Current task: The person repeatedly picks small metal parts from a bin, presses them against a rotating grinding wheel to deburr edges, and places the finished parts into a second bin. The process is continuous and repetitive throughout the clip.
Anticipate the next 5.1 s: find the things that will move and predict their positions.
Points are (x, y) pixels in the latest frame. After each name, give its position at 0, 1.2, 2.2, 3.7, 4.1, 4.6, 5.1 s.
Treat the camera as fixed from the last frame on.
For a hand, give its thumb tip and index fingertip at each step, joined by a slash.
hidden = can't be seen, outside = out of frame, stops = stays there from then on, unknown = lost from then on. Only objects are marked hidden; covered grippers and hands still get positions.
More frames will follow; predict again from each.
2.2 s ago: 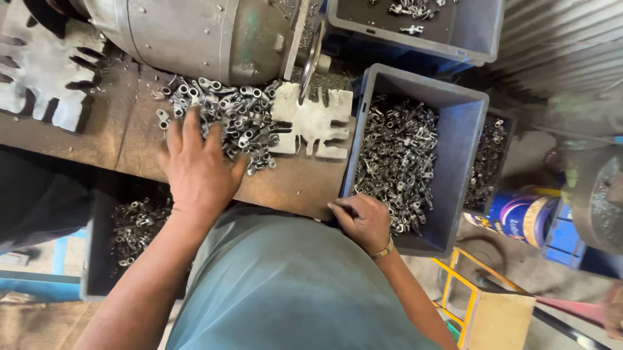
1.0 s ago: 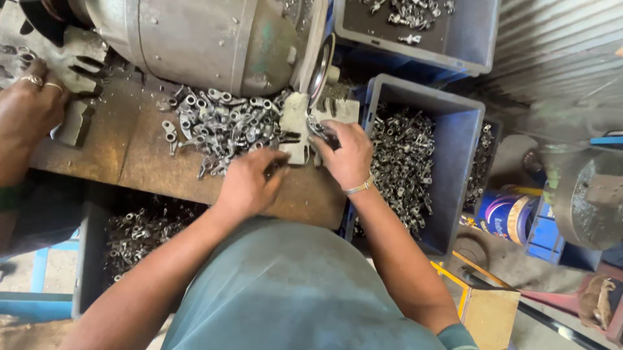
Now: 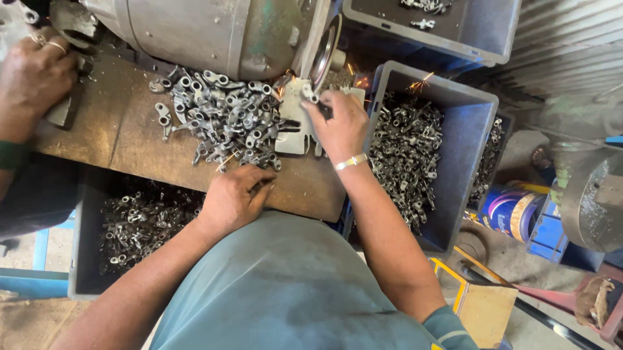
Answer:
metal rocker arm: (311, 95) (348, 138) (313, 110) (398, 106) hidden hidden hidden
metal rocker arm: hidden hidden (267, 157) (268, 159) (300, 132) (312, 98) (316, 106)
left hand: (269, 188)/(271, 177) (232, 116)/(231, 100) (281, 161)/(270, 143) (263, 164)/(262, 153) (282, 155)/(280, 134) (265, 175)/(265, 164) (259, 177)/(268, 167)
right hand: (299, 96)/(322, 93) (334, 122)/(342, 119) (301, 116)/(318, 103) (370, 91)/(384, 81) (299, 140)/(312, 131) (297, 97)/(321, 95) (303, 110)/(324, 109)

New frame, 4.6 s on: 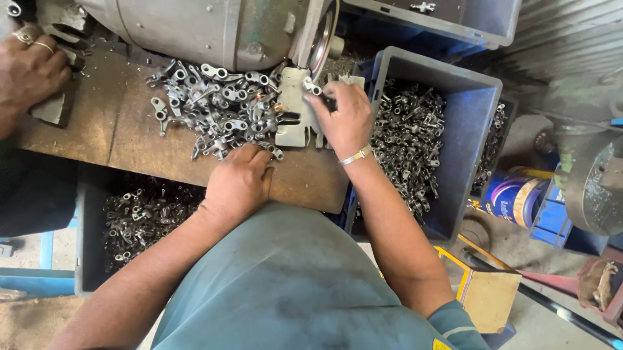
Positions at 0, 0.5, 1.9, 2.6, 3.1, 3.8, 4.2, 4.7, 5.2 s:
metal rocker arm: (314, 88) (319, 96) (316, 90) (318, 93) (309, 157) (313, 122) (318, 91) (272, 147) (288, 123)
left hand: (270, 170)/(270, 159) (264, 172)/(272, 161) (286, 177)/(281, 165) (281, 177)/(279, 163) (297, 164)/(307, 146) (287, 158)/(284, 131) (288, 183)/(289, 167) (275, 144)/(270, 139) (272, 115)/(270, 122)
right hand: (299, 88)/(324, 86) (306, 102)/(328, 100) (299, 90)/(324, 88) (298, 95)/(325, 92) (317, 170)/(323, 168) (300, 122)/(319, 124) (304, 90)/(329, 87) (318, 141)/(328, 139) (299, 149)/(309, 123)

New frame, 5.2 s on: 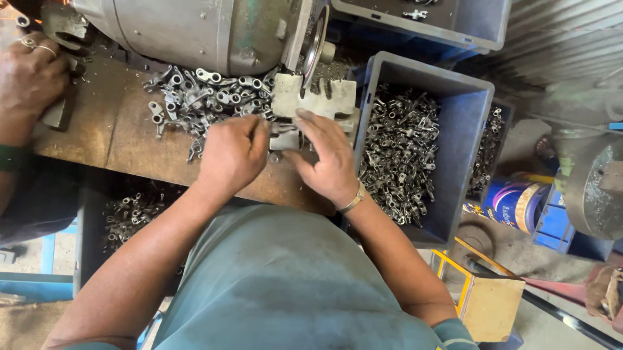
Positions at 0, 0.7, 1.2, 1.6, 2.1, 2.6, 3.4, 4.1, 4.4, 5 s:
metal rocker arm: (280, 128) (309, 102) (305, 105) (307, 95) (308, 116) (272, 176) (276, 169) hidden hidden hidden
metal rocker arm: hidden (262, 125) (262, 125) (262, 125) (262, 125) (262, 123) (302, 146) (308, 92) (306, 91) (300, 158)
left hand: (265, 121)/(263, 127) (300, 172)/(294, 158) (292, 185)/(287, 171) (291, 185)/(287, 172) (283, 172)/(279, 159) (263, 176)/(260, 171) (292, 135)/(291, 142) (280, 181)/(281, 167) (280, 178)/(276, 176) (289, 154)/(290, 149)
right hand: (292, 154)/(301, 127) (291, 105)/(314, 100) (292, 111)/(312, 103) (294, 97)/(316, 96) (293, 124)/(316, 120) (268, 128)/(272, 106) (291, 151)/(302, 132) (293, 93)/(318, 91) (290, 92)/(316, 88) (304, 171)/(308, 169)

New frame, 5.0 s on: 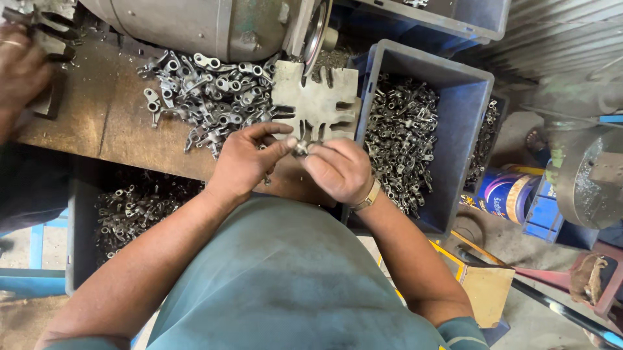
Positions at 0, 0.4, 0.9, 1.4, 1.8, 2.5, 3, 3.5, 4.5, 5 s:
metal rocker arm: (301, 148) (268, 168) (280, 155) (307, 102) (308, 91) (306, 78) (283, 151) (247, 160) hidden hidden
metal rocker arm: hidden hidden hidden hidden hidden hidden hidden hidden (301, 135) (305, 91)
left hand: (289, 143)/(290, 138) (258, 159)/(260, 160) (274, 151)/(276, 149) (277, 156)/(277, 149) (278, 164)/(278, 157) (284, 165)/(280, 158) (275, 157)/(281, 151) (237, 165)/(246, 151) (289, 130)/(289, 132) (292, 155)/(291, 153)
right hand: (305, 161)/(309, 158) (277, 180)/(278, 167) (281, 162)/(283, 150) (306, 111)/(316, 102) (300, 98)/(315, 89) (294, 77)/(315, 73) (286, 162)/(302, 147) (258, 142)/(256, 115) (301, 146)/(312, 130) (285, 94)/(309, 84)

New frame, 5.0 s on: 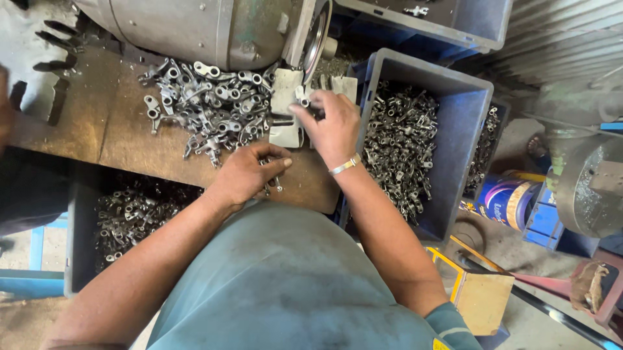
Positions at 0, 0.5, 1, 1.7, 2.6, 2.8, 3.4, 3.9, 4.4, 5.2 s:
metal rocker arm: (304, 99) (304, 86) (290, 166) (276, 184) (305, 87) (325, 102) (271, 183) (229, 178) hidden hidden
metal rocker arm: hidden hidden hidden hidden hidden hidden hidden (228, 92) (285, 142) (307, 88)
handful of metal rocker arms: (270, 177) (250, 192) (254, 171) (248, 185) (256, 179) (252, 177) (238, 185) (223, 200) (259, 163) (254, 179)
left hand: (290, 162)/(289, 160) (271, 173)/(270, 170) (277, 175)/(280, 146) (271, 193)/(268, 178) (277, 183)/(275, 171) (275, 181)/(274, 168) (264, 193)/(265, 181) (227, 180)/(234, 170) (275, 140)/(277, 138) (272, 179)/(270, 176)
right hand: (284, 101)/(308, 92) (287, 85)/(314, 84) (295, 170)/(309, 166) (293, 195)/(291, 191) (292, 91)/(314, 92) (308, 93)/(328, 97) (277, 193)/(291, 175) (223, 99)/(230, 83) (282, 145)/(293, 135) (293, 86)/(319, 87)

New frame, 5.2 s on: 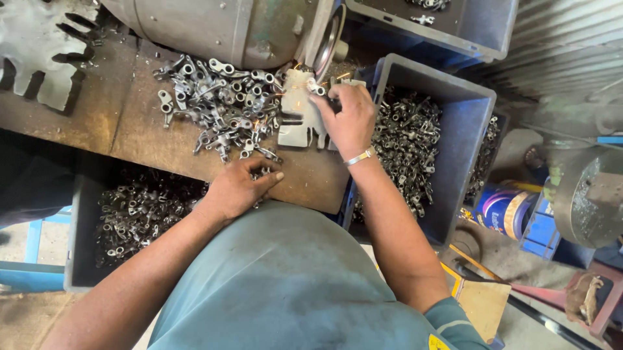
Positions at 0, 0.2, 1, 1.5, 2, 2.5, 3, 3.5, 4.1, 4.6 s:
metal rocker arm: (317, 89) (315, 88) (306, 171) (318, 89) (275, 183) hidden hidden hidden hidden hidden
metal rocker arm: hidden hidden hidden hidden hidden (233, 128) (296, 135) (305, 145) (316, 89) (324, 115)
handful of metal rocker arms: (260, 177) (259, 179) (277, 166) (263, 181) (265, 201) (235, 192) (260, 149) (272, 145) (265, 166) (268, 171)
left hand: (279, 177)/(276, 175) (277, 180)/(275, 177) (296, 174)/(295, 158) (283, 171)/(284, 166) (271, 169)/(290, 169) (217, 168)/(240, 164) (281, 157)/(277, 136) (292, 138)/(295, 140) (286, 164)/(285, 168) (288, 174)/(290, 168)
right hand: (304, 86)/(330, 88) (301, 90)/(327, 89) (309, 182)/(320, 180) (300, 94)/(328, 82) (293, 131)/(304, 125) (239, 134)/(230, 114) (308, 141)/(312, 114) (301, 153)/(312, 137) (302, 88)/(326, 87) (317, 121)/(334, 122)

